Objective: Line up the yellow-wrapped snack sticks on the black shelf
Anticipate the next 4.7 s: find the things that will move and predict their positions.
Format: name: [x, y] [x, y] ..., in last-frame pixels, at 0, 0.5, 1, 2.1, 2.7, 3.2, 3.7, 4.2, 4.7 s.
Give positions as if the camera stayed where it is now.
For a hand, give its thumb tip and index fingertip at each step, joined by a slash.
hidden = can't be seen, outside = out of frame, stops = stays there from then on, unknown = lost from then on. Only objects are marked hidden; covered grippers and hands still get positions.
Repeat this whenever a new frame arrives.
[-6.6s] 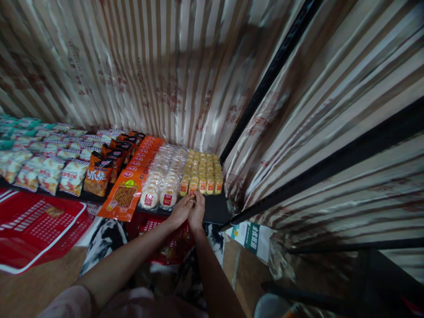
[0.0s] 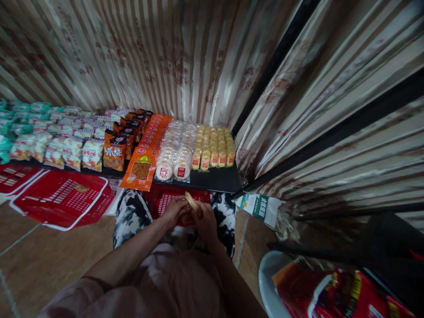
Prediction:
yellow-wrapped snack stick: [192, 201] [191, 204] [195, 203] [204, 195] [211, 187] [218, 174] [218, 164] [215, 161] [214, 164]
left hand: [189, 202]/[187, 199] [187, 201]/[188, 196] [189, 202]/[189, 196] [206, 205]/[202, 194] [210, 197]/[209, 189] [209, 188]/[212, 176] [207, 185]/[210, 170] stops
right hand: [195, 210]/[194, 203] [197, 213]/[194, 204] [202, 213]/[197, 206] [209, 203]/[214, 191] [210, 193]/[214, 185] [217, 179]/[222, 172] [218, 168]/[222, 162] [215, 168]/[219, 161] [216, 170]/[218, 161]

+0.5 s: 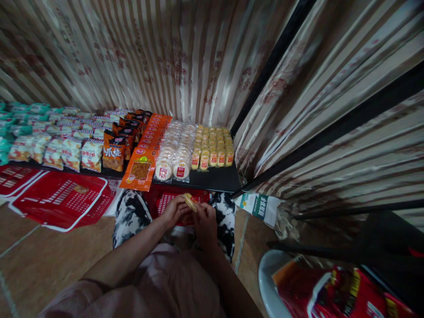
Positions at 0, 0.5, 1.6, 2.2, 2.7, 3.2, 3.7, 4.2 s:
yellow-wrapped snack stick: [191, 203] [195, 202] [203, 195] [210, 187] [217, 173] [217, 163] [214, 161] [213, 163]
left hand: [186, 201]/[188, 196] [188, 202]/[188, 195] [206, 204]/[201, 194] [210, 196]/[208, 188] [208, 188]/[211, 176] [206, 185]/[209, 170] stops
right hand: [197, 212]/[193, 204] [201, 212]/[196, 205] [209, 202]/[213, 191] [209, 192]/[213, 185] [216, 178]/[221, 172] [217, 167]/[221, 161] [214, 167]/[218, 160] [215, 170]/[217, 161]

